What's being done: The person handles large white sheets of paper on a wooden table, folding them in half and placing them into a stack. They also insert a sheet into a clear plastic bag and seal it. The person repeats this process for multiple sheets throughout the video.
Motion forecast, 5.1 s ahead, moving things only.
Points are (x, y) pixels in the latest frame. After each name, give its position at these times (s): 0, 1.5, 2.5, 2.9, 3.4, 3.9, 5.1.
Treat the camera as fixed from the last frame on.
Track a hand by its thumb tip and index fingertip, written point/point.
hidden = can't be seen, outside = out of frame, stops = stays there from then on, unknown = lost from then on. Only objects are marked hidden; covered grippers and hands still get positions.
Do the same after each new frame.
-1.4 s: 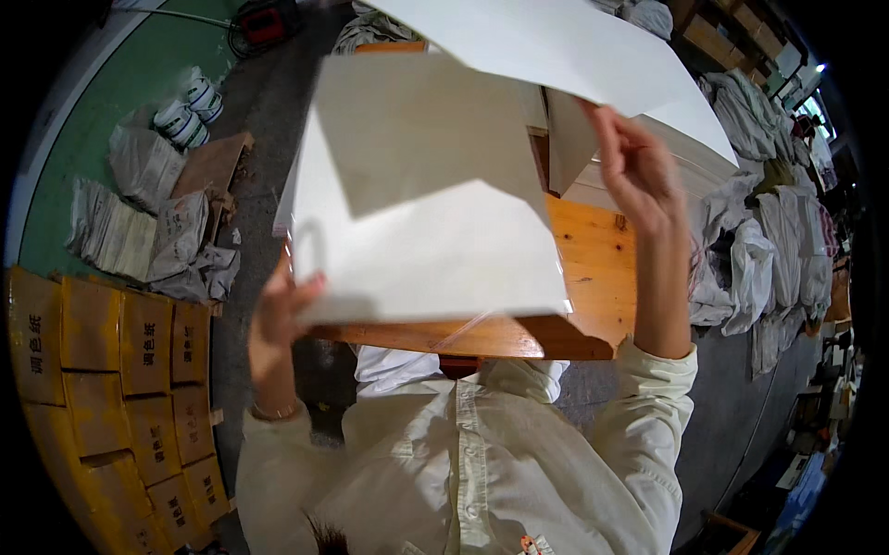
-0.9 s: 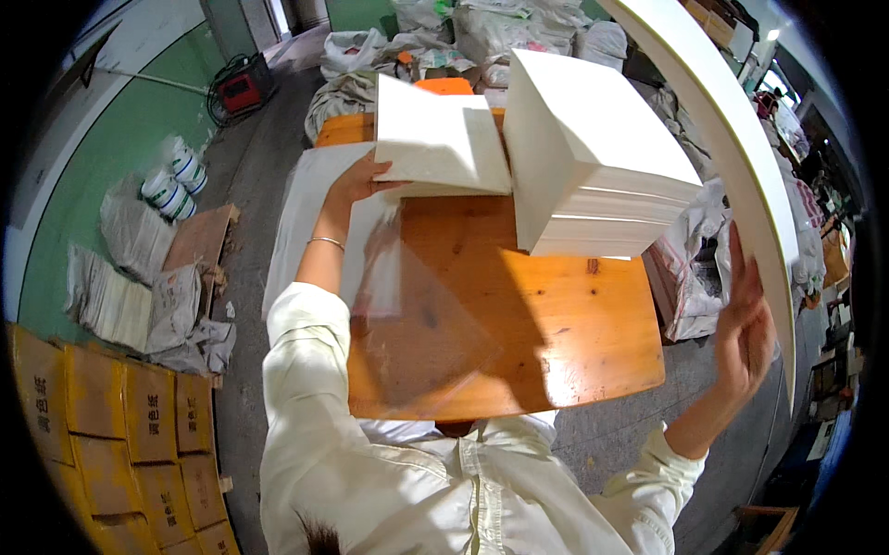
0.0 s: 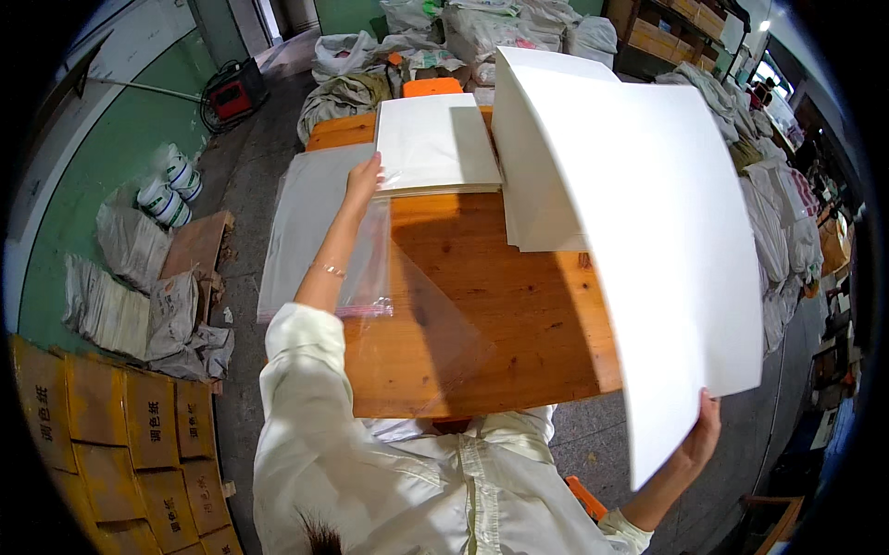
thin bunch of white paper sheets: (653, 236) (458, 311) (460, 313) (459, 319) (437, 406) (553, 379) hidden
thick bunch of white paper sheets: hidden (576, 99) (580, 71) (620, 139) (450, 315) (458, 322) (459, 332)
left hand: (382, 156)/(379, 163) (399, 336)/(391, 306) (397, 331)/(398, 310) (382, 317)/(399, 307) (368, 332)/(398, 315) (409, 333)/(429, 329) (436, 433)/(434, 412)
right hand: (707, 385)/(703, 369) (594, 172)/(586, 120) (649, 92)/(618, 62) (752, 151)/(749, 121) (540, 342)/(538, 328) (515, 382)/(503, 369) (483, 431)/(482, 395)

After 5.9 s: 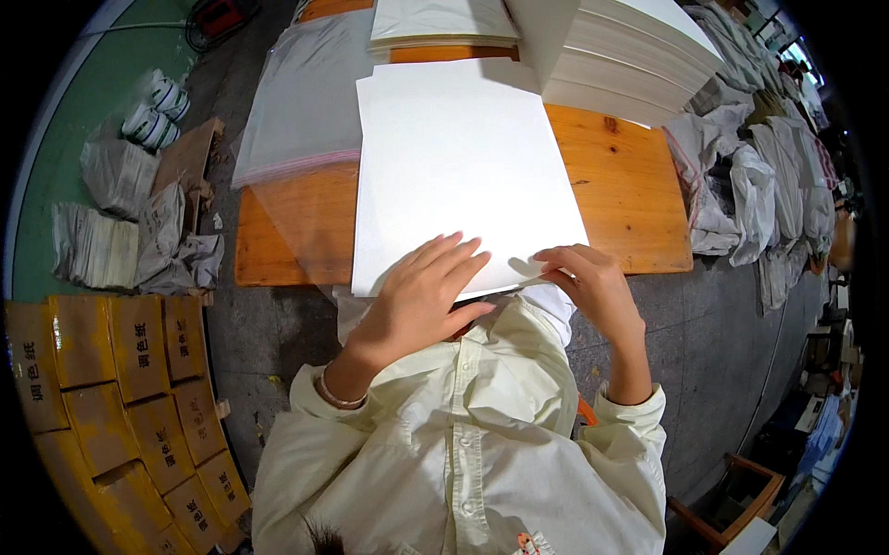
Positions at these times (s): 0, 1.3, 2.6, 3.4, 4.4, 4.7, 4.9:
left hand: (485, 303)/(484, 257) (480, 264)/(495, 222) (495, 295)/(521, 243) (490, 299)/(509, 238) (486, 286)/(503, 233) (473, 267)/(483, 222) (487, 282)/(506, 233)
right hand: (548, 274)/(545, 258) (578, 236)/(579, 218) (580, 256)/(603, 234) (577, 249)/(582, 211) (567, 245)/(579, 202) (574, 241)/(583, 201) (576, 246)/(581, 204)

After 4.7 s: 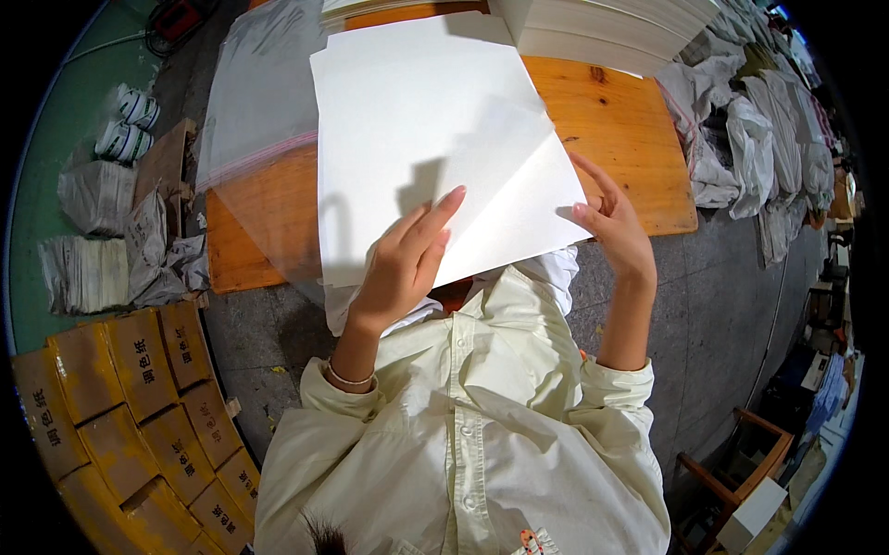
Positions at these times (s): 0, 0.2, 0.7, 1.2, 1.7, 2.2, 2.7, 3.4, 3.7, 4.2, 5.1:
left hand: (453, 245)/(458, 195) (470, 261)/(485, 206) (478, 281)/(490, 213) (472, 267)/(486, 211) (456, 255)/(486, 224) (478, 275)/(494, 221) (468, 263)/(483, 214) (477, 268)/(496, 225) (460, 255)/(479, 221) (481, 279)/(485, 233) (480, 277)/(485, 233)
right hand: (566, 207)/(573, 160) (568, 212)/(570, 164) (574, 207)/(569, 166) (551, 219)/(562, 152) (572, 215)/(588, 188) (578, 219)/(583, 173) (562, 210)/(583, 165) (566, 212)/(584, 168) (575, 209)/(587, 169) (566, 208)/(585, 171) (569, 203)/(585, 173)

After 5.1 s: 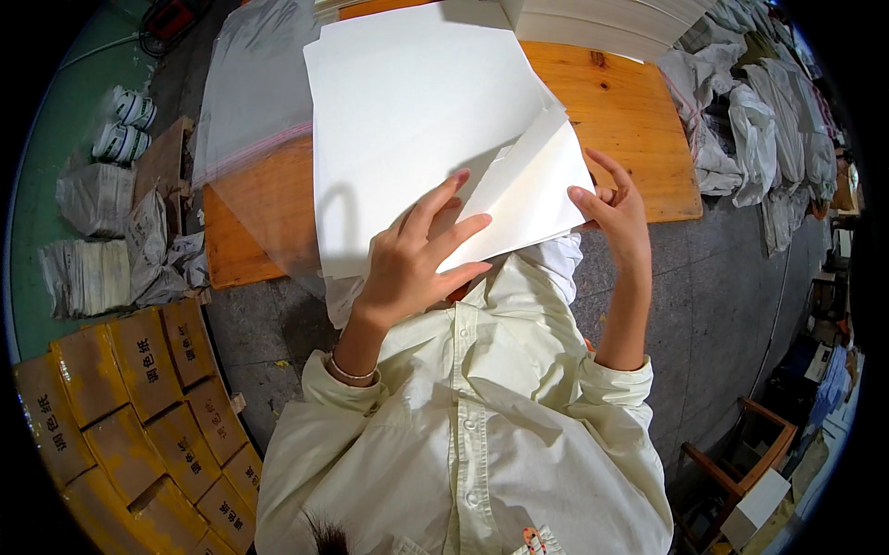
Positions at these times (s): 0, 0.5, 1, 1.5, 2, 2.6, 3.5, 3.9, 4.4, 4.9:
left hand: (480, 265)/(485, 220) (462, 244)/(485, 222) (468, 252)/(483, 215) (472, 252)/(485, 223) (469, 251)/(488, 225) (464, 244)/(484, 224) (474, 258)/(488, 229) (482, 265)/(486, 225) (463, 239)/(493, 223) (473, 255)/(490, 227)
right hand: (570, 188)/(586, 158) (580, 199)/(589, 158) (575, 186)/(588, 157) (576, 194)/(584, 159) (582, 195)/(587, 159) (586, 194)/(589, 158) (582, 194)/(596, 157) (592, 189)/(601, 149) (589, 185)/(596, 151) (595, 187)/(609, 145)

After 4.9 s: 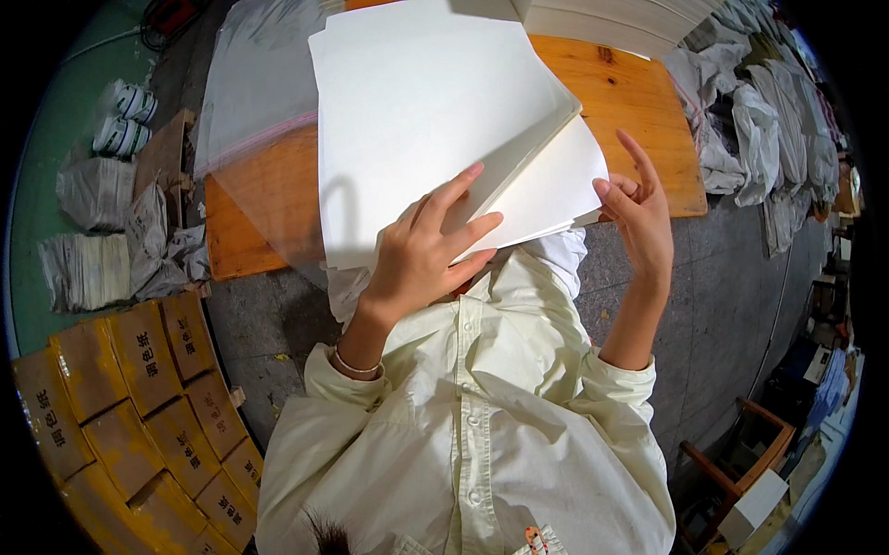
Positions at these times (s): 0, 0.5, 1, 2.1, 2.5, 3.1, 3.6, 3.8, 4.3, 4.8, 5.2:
left hand: (478, 249)/(497, 220) (476, 239)/(503, 221) (487, 259)/(497, 223) (474, 242)/(499, 220) (476, 243)/(502, 223) (481, 247)/(503, 225) (488, 260)/(499, 224) (486, 256)/(498, 223) (467, 237)/(502, 220) (472, 236)/(504, 223) (460, 224)/(505, 217)
right hand: (602, 182)/(615, 141) (596, 178)/(611, 141) (587, 185)/(615, 134) (590, 179)/(613, 133) (597, 186)/(612, 142) (592, 184)/(608, 147) (586, 182)/(614, 129) (584, 179)/(613, 128) (606, 166)/(620, 135) (604, 171)/(616, 129) (586, 184)/(596, 151)

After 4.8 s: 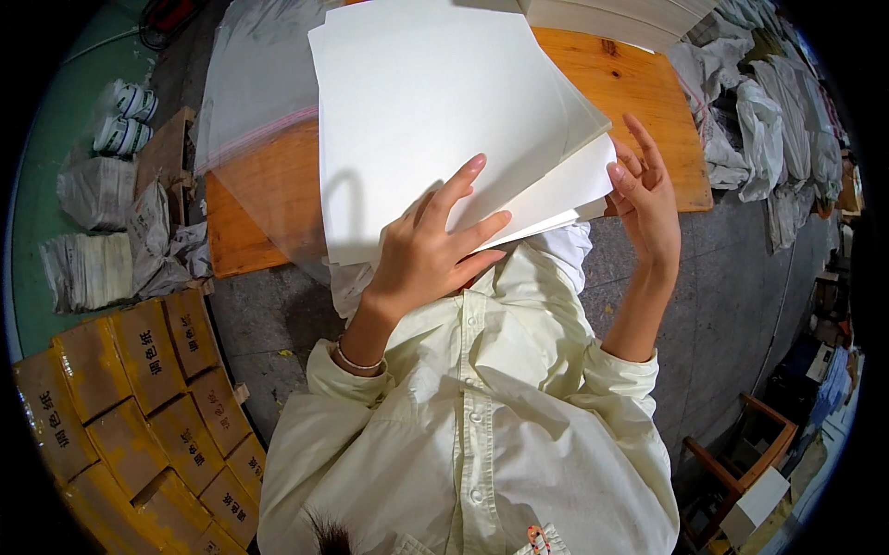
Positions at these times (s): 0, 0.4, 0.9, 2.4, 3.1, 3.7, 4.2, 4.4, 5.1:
thick bunch of white paper sheets: (443, 115) (440, 115) (443, 114) (445, 54) outside outside outside outside outside
left hand: (475, 231)/(508, 217) (463, 218)/(509, 211) (481, 234)/(508, 214) (223, 124)/(204, 94) outside (332, 35)/(331, 32) (265, 78)/(290, 30) (263, 80)/(280, 34) (305, 97)/(305, 43)
right hand: (610, 165)/(621, 122) (591, 177)/(601, 144) (595, 179)/(610, 136) (568, 82)/(555, 64) (624, 40)/(615, 31) outside outside (745, 4)/outside (736, 1)/outside

